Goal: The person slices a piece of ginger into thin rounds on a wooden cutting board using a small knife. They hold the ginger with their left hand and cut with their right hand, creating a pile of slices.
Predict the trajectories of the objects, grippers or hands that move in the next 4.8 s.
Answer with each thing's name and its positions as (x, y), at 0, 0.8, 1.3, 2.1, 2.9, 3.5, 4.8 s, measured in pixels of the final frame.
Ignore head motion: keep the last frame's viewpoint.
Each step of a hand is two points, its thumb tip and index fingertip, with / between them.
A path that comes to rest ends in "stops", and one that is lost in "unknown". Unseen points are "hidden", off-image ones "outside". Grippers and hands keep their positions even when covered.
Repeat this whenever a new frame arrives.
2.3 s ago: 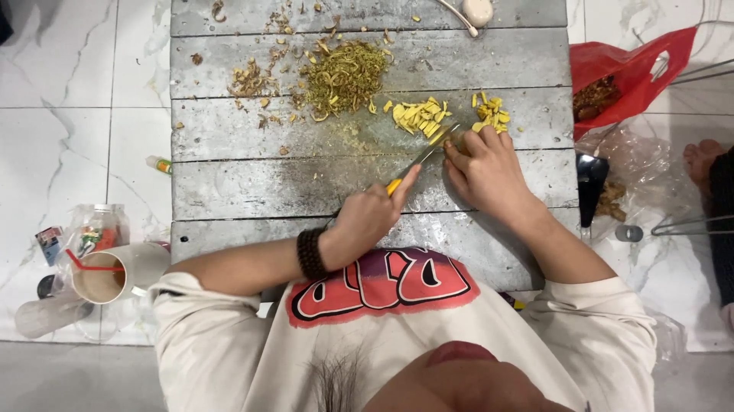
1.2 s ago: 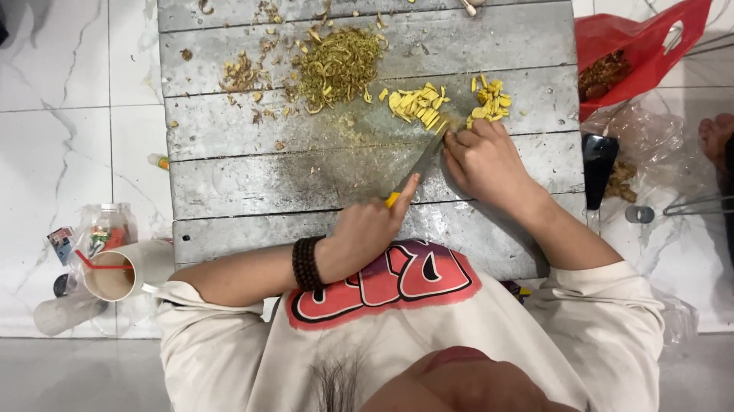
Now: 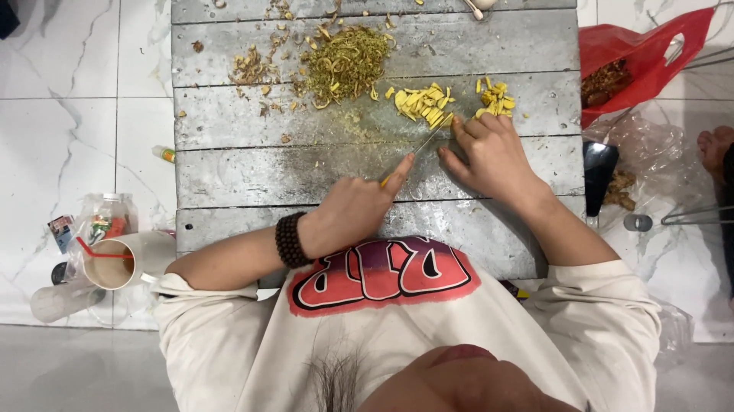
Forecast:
left hand: (379, 193)/(407, 157) (390, 183)/(419, 147) (385, 186)/(412, 150) (383, 190)/(412, 159) (373, 183)/(407, 139) (384, 177)/(419, 141) (384, 193)/(419, 153)
right hand: (442, 151)/(452, 123) (444, 151)/(453, 126) (443, 150)/(452, 123) (442, 149)/(453, 123) (442, 150)/(452, 124) (444, 151)/(453, 125) (486, 130)/(485, 122)

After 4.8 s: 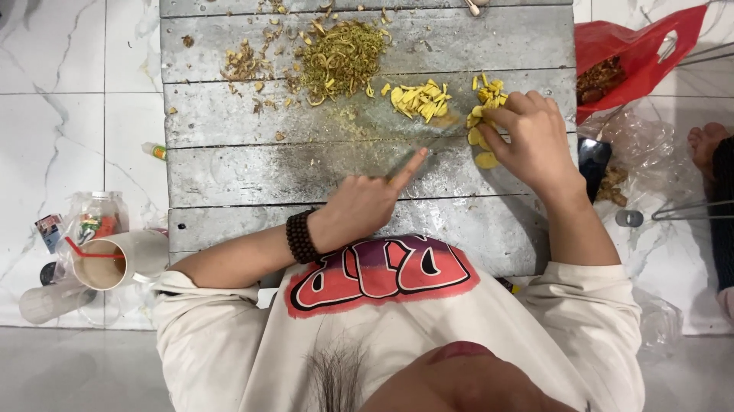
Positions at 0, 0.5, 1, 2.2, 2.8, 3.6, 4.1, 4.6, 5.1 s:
small knife with yellow handle: (420, 156) (418, 140) (419, 146) (420, 137) (423, 139) (420, 142) stops
round yellow ginger slice: (477, 124) (472, 117) (452, 126) stops
left hand: (382, 189)/(418, 148) (385, 181)/(411, 148) (385, 184)/(417, 144) (386, 168)/(422, 134) (389, 169)/(423, 137) (386, 174)/(421, 140) (385, 172)/(424, 142) (384, 176)/(418, 146) (387, 169)/(423, 139)
right hand: (485, 125)/(485, 116) (471, 119)/(472, 114) (459, 135)/(461, 127) (453, 151)/(454, 131) (455, 151)/(456, 128) (451, 152)/(454, 126) (452, 152)/(453, 128) (454, 152)/(456, 124) (455, 154)/(458, 132)

